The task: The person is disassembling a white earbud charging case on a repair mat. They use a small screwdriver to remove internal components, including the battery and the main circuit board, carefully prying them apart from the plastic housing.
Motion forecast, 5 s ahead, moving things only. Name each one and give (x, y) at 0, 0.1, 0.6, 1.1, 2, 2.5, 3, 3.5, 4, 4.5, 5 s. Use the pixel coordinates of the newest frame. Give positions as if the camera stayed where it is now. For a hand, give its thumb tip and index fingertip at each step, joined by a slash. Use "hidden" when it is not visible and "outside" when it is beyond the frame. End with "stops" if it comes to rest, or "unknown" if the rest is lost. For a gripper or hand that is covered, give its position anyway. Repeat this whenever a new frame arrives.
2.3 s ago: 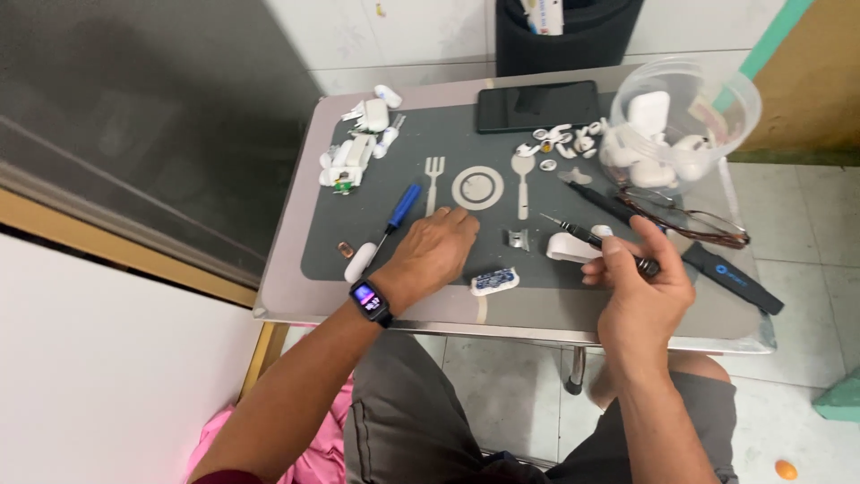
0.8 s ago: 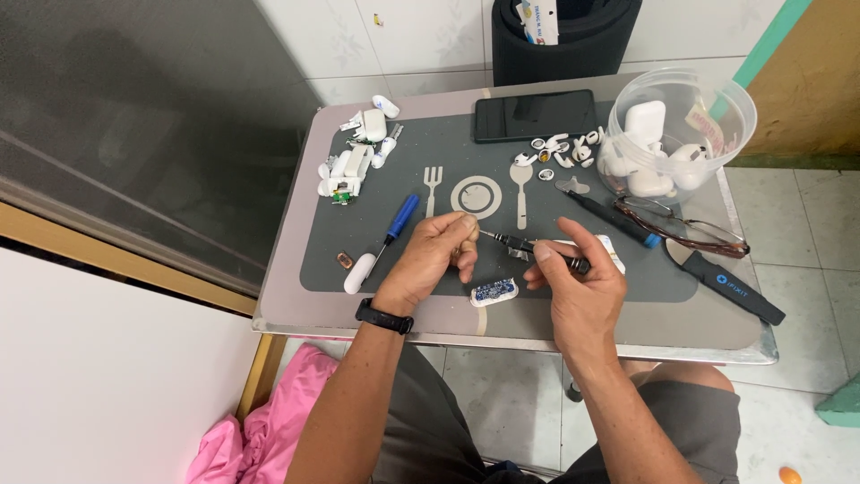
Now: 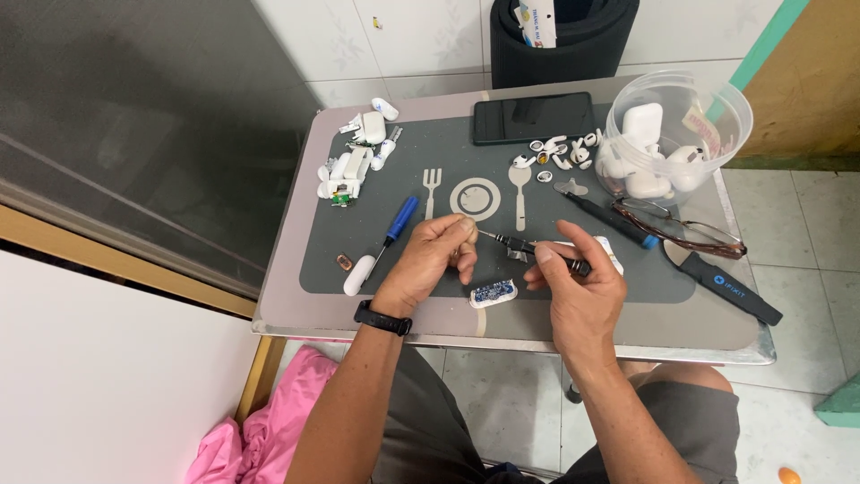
black precision screwdriver: (535, 250) (535, 250) (534, 252) (534, 253) (534, 251) (599, 275) (584, 297) (582, 299) (576, 290) (568, 290) (569, 288)
left hand: (471, 222)/(475, 243) (471, 221)/(476, 243) (471, 222)/(476, 244) (473, 226)/(476, 246) (449, 203)/(473, 232) (492, 304)/(490, 277) (494, 303)/(492, 286) (497, 305)/(492, 286) (496, 304)/(493, 286) (497, 304)/(494, 286) (493, 306)/(497, 278)
right hand: (544, 253)/(563, 226) (541, 252)/(560, 226) (541, 254)/(560, 226) (539, 256)/(557, 226) (545, 253)/(566, 221) (607, 281)/(634, 224) (593, 304)/(615, 252) (590, 304)/(612, 251) (578, 290)/(592, 233) (563, 285)/(569, 238) (562, 284)/(573, 233)

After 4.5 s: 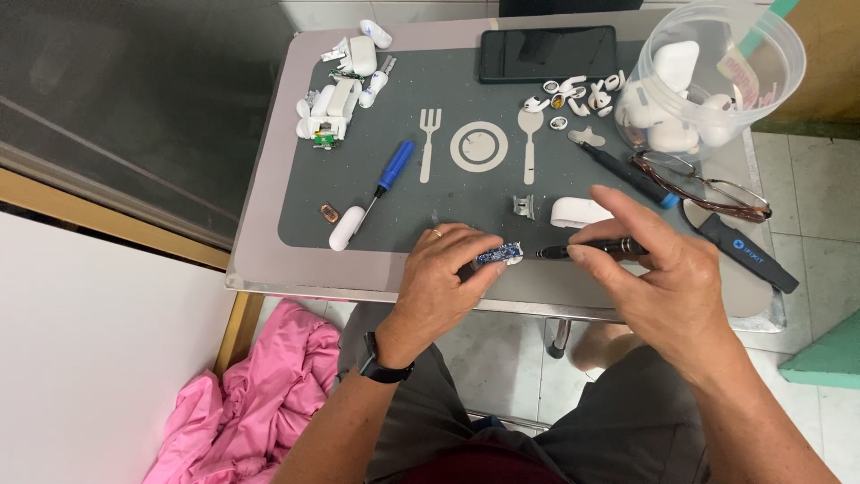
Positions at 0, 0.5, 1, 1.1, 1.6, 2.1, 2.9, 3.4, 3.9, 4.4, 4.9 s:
black precision screwdriver: (587, 251) (589, 249) (591, 239) (591, 238) (589, 239) (587, 239) (559, 247) (548, 231) (529, 244) (532, 238) (543, 235)
left hand: (501, 264)/(499, 244) (497, 266)/(503, 236) (500, 268)/(504, 242) (500, 267)/(504, 242) (498, 268)/(504, 242) (499, 269)/(503, 242) (496, 265)/(506, 249) (492, 265)/(503, 247) (492, 266)/(501, 246) (476, 273)/(496, 243) (483, 273)/(485, 222)
right hand: (580, 246)/(595, 192) (581, 244)/(600, 187) (583, 220)/(605, 175) (579, 219)/(603, 172) (574, 222)/(597, 172) (569, 224)/(592, 174) (527, 257)/(519, 197) (522, 261)/(495, 182) (511, 251)/(482, 206) (535, 242)/(488, 192) (515, 239)/(498, 198)

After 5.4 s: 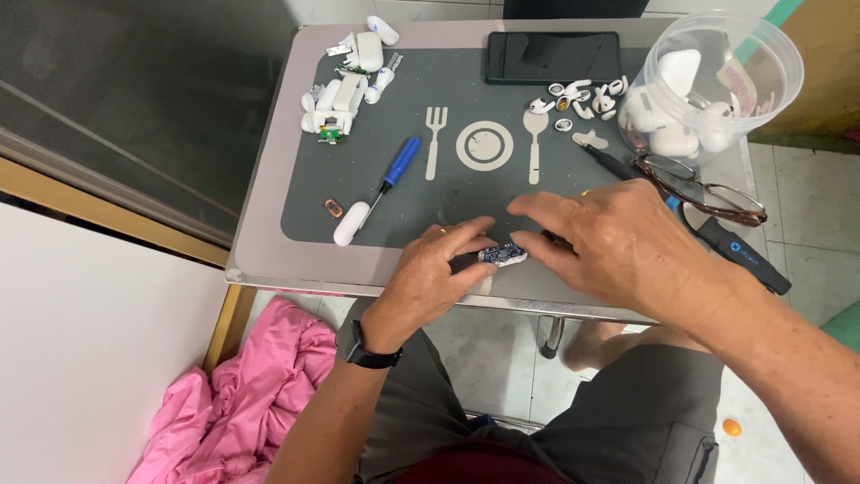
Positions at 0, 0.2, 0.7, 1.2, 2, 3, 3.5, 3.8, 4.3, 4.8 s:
black precision screwdriver: (555, 238) (550, 233) (554, 239) (547, 230) (540, 226) (563, 177) (603, 178) (628, 315) stops
white case insert with blue circuit board: (503, 254) (504, 253) (502, 254) (507, 254) (505, 255) (514, 248) (535, 261) (537, 236) (571, 238) (587, 242)
left hand: (491, 266)/(492, 222) (491, 267)/(494, 224) (492, 268)/(494, 228) (493, 263)/(499, 255) (486, 265)/(497, 250) (498, 242)/(512, 230) (517, 254)/(536, 244) (516, 234)/(533, 211) (563, 237)/(570, 200) (585, 257)/(600, 217)
right hand: (519, 238)/(520, 204) (535, 230)/(505, 192) (518, 234)/(517, 202) (536, 232)/(504, 185) (520, 236)/(515, 198) (558, 147)/(536, 102) (602, 108)/(592, 67) (586, 270)/(579, 231) (595, 253)/(575, 247) (600, 264)/(600, 231)

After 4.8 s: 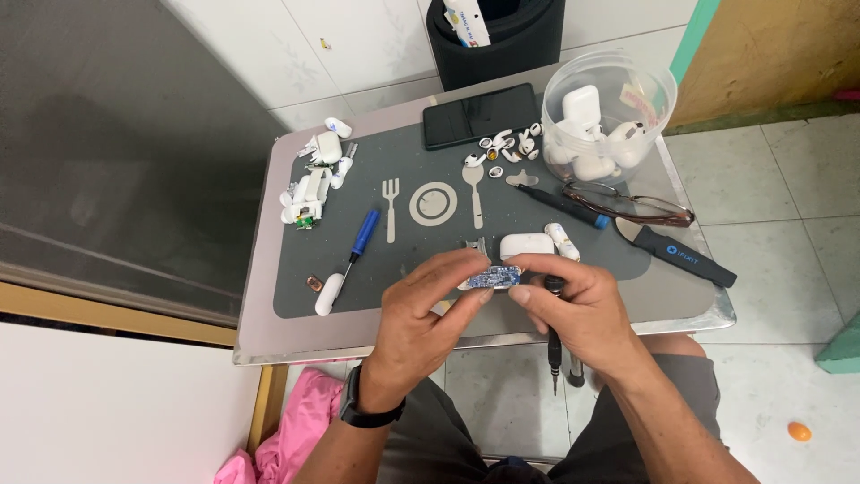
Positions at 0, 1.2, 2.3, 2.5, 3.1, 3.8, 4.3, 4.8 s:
black precision screwdriver: (554, 335) (563, 345) (559, 353) (557, 351) (572, 331) (587, 310) (603, 289) (590, 276)
white case insert with blue circuit board: (493, 278) (499, 284) (499, 293) (497, 293) (430, 285) stops
left hand: (488, 293)/(484, 258) (496, 299)/(482, 254) (486, 295)/(477, 253) (484, 295)/(478, 254) (424, 291)/(422, 274) (419, 296)/(420, 277) stops
right hand: (517, 294)/(511, 265) (525, 295)/(517, 290) (523, 304)/(517, 300) (520, 305)/(514, 301) (558, 332)/(547, 296) (597, 240)/(580, 230) (631, 240)/(620, 226) (615, 262)/(606, 225)

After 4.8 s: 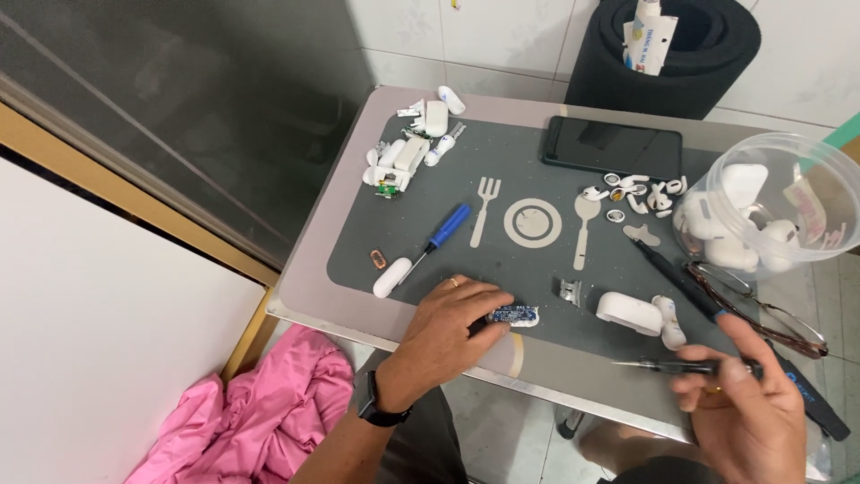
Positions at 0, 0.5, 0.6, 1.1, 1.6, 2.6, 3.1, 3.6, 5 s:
black precision screwdriver: (688, 367) (737, 383) (745, 383) (818, 370) (781, 361) (796, 411) (783, 386) (777, 382) (760, 373)
left hand: (502, 322)/(510, 302) (498, 318)/(507, 301) (498, 318)/(507, 298) (502, 316)/(509, 296) (498, 319)/(506, 306) (502, 327)/(512, 324) (502, 316)/(507, 305) stops
right hand: (731, 368)/(726, 320) (784, 366)/(759, 358) (790, 367)/(763, 359) (833, 379)/(811, 367) (810, 368)/(795, 351) (832, 378)/(795, 340) (811, 377)/(804, 319) (801, 363)/(776, 307) (776, 375)/(775, 319)

